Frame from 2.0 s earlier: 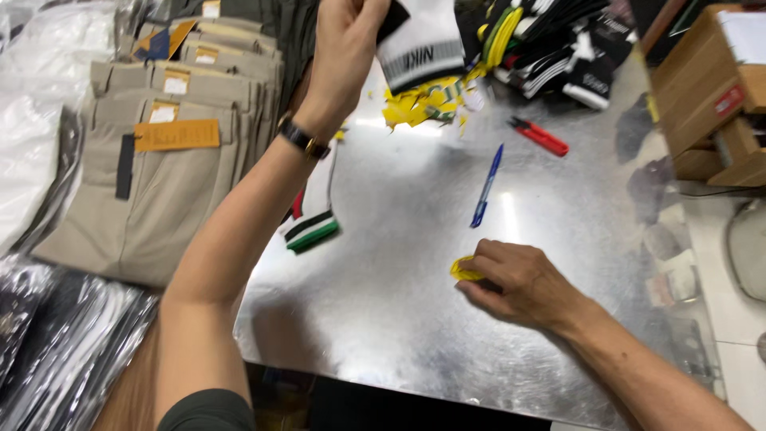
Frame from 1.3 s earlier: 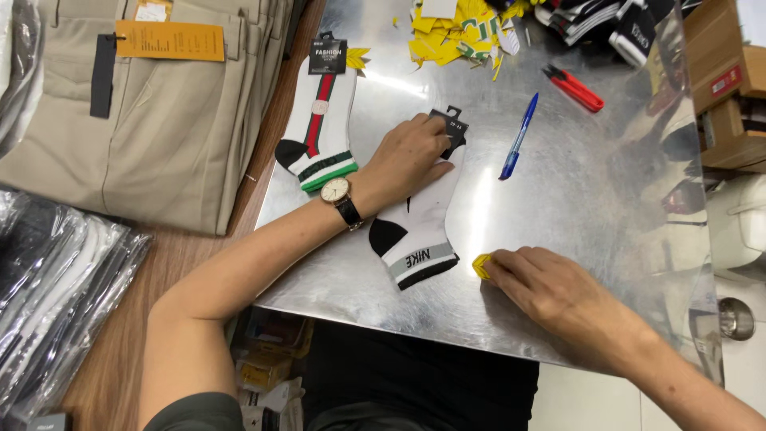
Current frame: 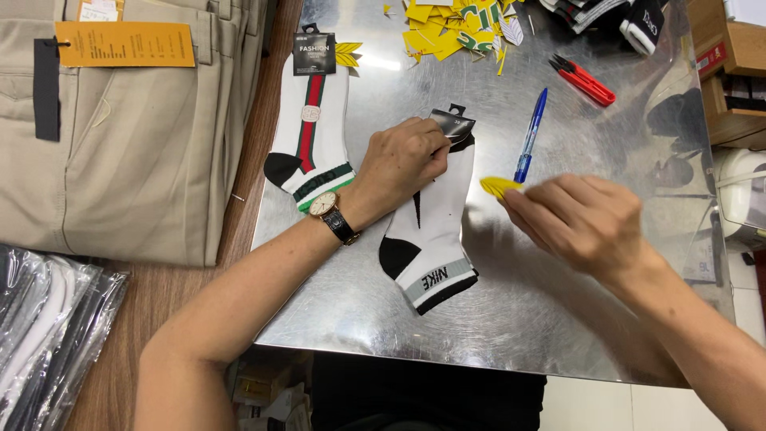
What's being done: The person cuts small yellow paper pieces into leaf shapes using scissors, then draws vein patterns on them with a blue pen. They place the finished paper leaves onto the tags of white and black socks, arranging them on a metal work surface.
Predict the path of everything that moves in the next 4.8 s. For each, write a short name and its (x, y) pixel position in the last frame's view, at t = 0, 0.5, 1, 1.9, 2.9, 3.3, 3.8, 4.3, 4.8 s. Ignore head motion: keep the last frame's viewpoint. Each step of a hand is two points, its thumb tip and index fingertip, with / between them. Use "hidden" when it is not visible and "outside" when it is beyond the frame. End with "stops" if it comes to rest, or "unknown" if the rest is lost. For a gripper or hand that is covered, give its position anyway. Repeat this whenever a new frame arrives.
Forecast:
white Nike socks: (436, 223) (430, 224) (432, 223) (421, 190) (346, 77) (336, 87) stops
yellow paper leaf: (499, 187) (471, 138) (475, 134) (479, 111) (380, 24) stops
black Nike socks: outside outside outside outside outside outside outside outside (480, 221)
left hand: (443, 149)/(439, 150) (447, 152)/(438, 154) (449, 167)/(436, 164) (401, 228)/(400, 212) (359, 165)/(339, 104) (365, 171)/(344, 109) (368, 178)/(349, 112) (365, 167)/(345, 105) (350, 157)/(334, 108)
right hand: (510, 207)/(513, 200) (470, 154)/(477, 146) (471, 157)/(482, 127) (463, 95)/(466, 74) outside outside outside outside (554, 280)/(534, 231)

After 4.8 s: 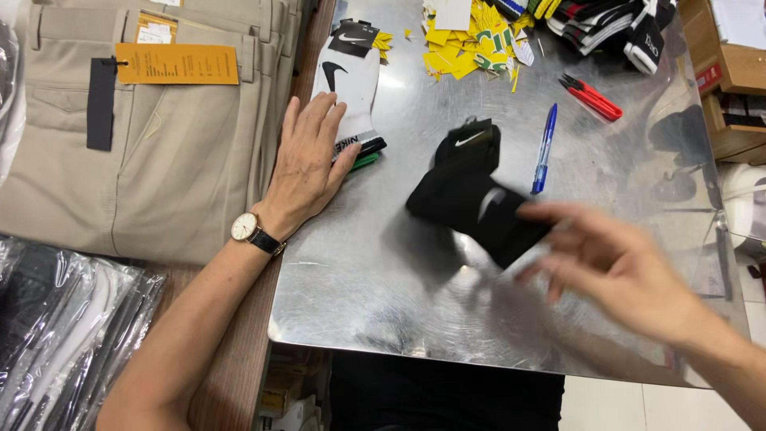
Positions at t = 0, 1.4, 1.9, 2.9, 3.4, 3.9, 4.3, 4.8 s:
black Nike socks: (469, 198) (430, 249) (408, 240) stops
yellow and white paper piece: hidden hidden hidden (479, 127) (466, 170) (466, 171) (472, 159) (475, 166)
left hand: (357, 148)/(341, 103) (447, 274)/(447, 188) (445, 272)/(445, 189) (445, 179)/(440, 142) (457, 164)/(454, 151) (458, 178)/(464, 163) (458, 177)/(464, 156) (457, 170)/(466, 164)
right hand: (550, 260)/(531, 213) (531, 33)/(537, 34) (531, 18)/(545, 2) (484, 133)/(474, 127) (487, 177)/(481, 159) (483, 178)/(479, 165) (486, 175)/(488, 158) (489, 172)/(487, 161)

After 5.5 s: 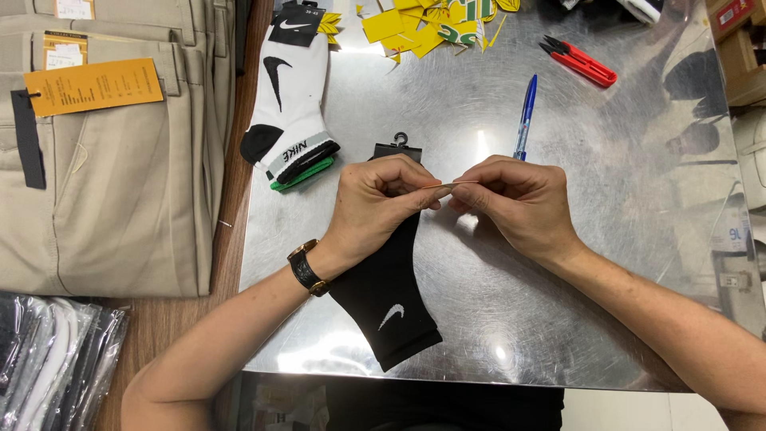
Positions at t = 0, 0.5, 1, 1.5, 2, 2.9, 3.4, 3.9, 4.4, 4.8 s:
yellow and white paper piece: (448, 187) (429, 173) (442, 174) (452, 175) (428, 169) (409, 154) (412, 158) (414, 165) stops
red thread snips: (580, 61) (580, 61) (580, 61) (580, 61) (580, 61) (475, 164) (452, 184) (450, 184) stops
left hand: (435, 189)/(436, 188) (422, 176)/(420, 168) (427, 181)/(438, 177) (437, 181)/(439, 186) (420, 177)/(427, 173) (413, 159)/(415, 152) (415, 164)/(414, 159) (417, 171)/(418, 165) stops
right hand: (463, 189)/(458, 187) (500, 144)/(509, 118) (454, 185)/(453, 186) (460, 185)/(452, 193) (506, 132)/(502, 124) (491, 159)/(455, 168) (470, 182)/(440, 209) (467, 186)/(443, 214) (462, 186)/(444, 216) (462, 182)/(445, 213)

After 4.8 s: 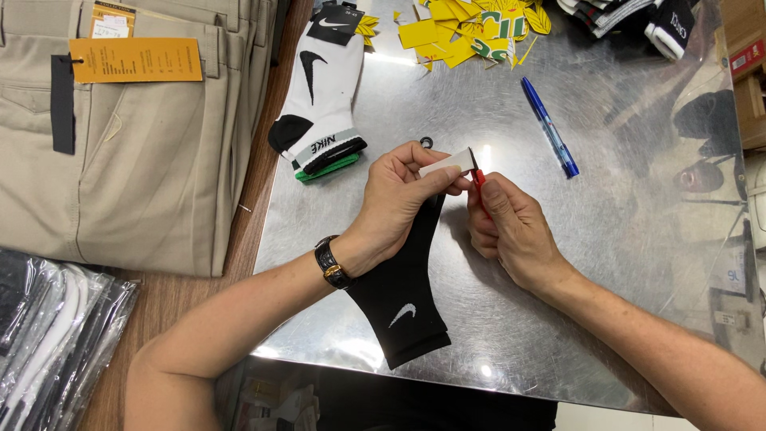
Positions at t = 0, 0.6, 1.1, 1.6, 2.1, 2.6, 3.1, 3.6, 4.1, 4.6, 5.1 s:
yellow and white paper piece: (448, 164) (449, 165) (445, 154) (446, 155) (448, 157) (450, 158) (456, 166) (463, 173) (464, 178) (470, 187) (459, 168)
red thread snips: (479, 181) (481, 181) (497, 179) (473, 186) (473, 187) (475, 185) (477, 185) (480, 188) (481, 186) (481, 179) (494, 185)
left hand: (450, 169)/(450, 166) (450, 171)/(450, 167) (446, 166)/(446, 159) (447, 170)/(449, 160) (447, 173)/(451, 162) (450, 175)/(451, 165) (455, 181)/(456, 174) (452, 176)/(459, 175) (455, 180)/(461, 180) (459, 188)/(464, 188) (449, 177)/(462, 164)
right hand: (494, 184)/(472, 215) (497, 181)/(472, 210) (507, 176)/(475, 188) (487, 192)/(463, 209) (487, 191)/(464, 210) (487, 192)/(465, 210) (489, 193)/(463, 209) (492, 192)/(470, 212) (493, 191)/(474, 217) (495, 183)/(470, 206) (500, 173)/(466, 177)

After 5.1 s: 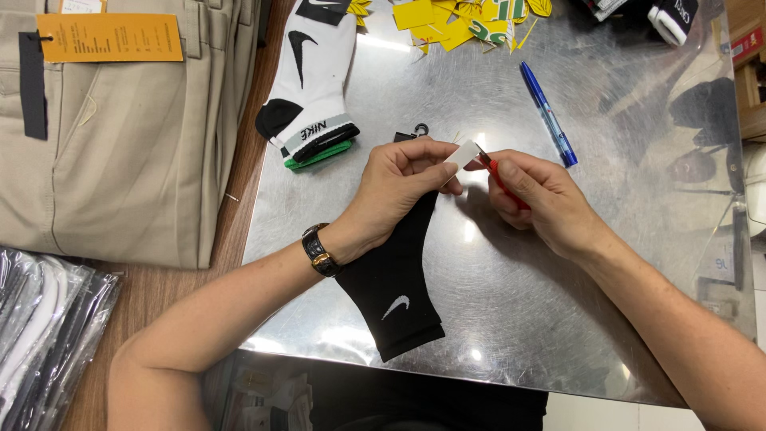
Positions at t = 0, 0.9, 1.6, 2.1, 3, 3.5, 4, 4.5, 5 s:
yellow and white paper piece: (461, 158) (462, 163) (424, 140) (413, 127) (448, 153) (449, 154) (451, 156) (454, 164) (456, 165)
red thread snips: (498, 176) (487, 172) (521, 48) (488, 172) (466, 179) (465, 170) stops
left hand: (451, 167)/(465, 153) (454, 175)/(467, 159) (422, 134)/(433, 136) (408, 126)/(418, 123) (439, 156)/(445, 150) (440, 157)/(449, 153) (443, 158)/(451, 154) (447, 162)/(455, 160) (449, 164)/(455, 163)
right hand: (503, 164)/(467, 168) (503, 169)/(471, 189) (492, 88)/(466, 103) (495, 146)/(467, 179) (477, 170)/(457, 201) (476, 172)/(453, 200) (479, 172)/(460, 202) stops

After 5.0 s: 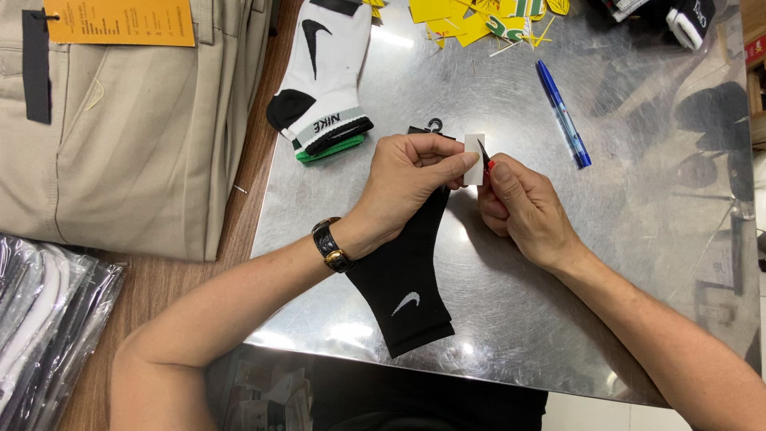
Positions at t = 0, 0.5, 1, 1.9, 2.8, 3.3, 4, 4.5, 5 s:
yellow and white paper piece: (474, 159) (475, 169) (472, 173) (463, 169) (455, 142) (465, 150) (468, 151) (472, 160) (471, 161)
red thread snips: (490, 166) (488, 168) (489, 168) (515, 157) (490, 190) (490, 189) (490, 175) stops
left hand: (468, 158)/(473, 156) (471, 168)/(475, 166) (468, 171)/(472, 169) (460, 168)/(465, 160) (457, 154)/(457, 150) (463, 161)/(466, 158) (464, 159)/(468, 158) (470, 169)/(471, 168) (469, 171)/(469, 172)
right hand: (503, 171)/(480, 201) (504, 169)/(496, 207) (502, 169)/(495, 205) (520, 141)/(484, 162) (503, 173)/(467, 201) (503, 175)/(473, 204) (506, 174)/(481, 207) (505, 174)/(485, 209) (502, 177)/(485, 211)

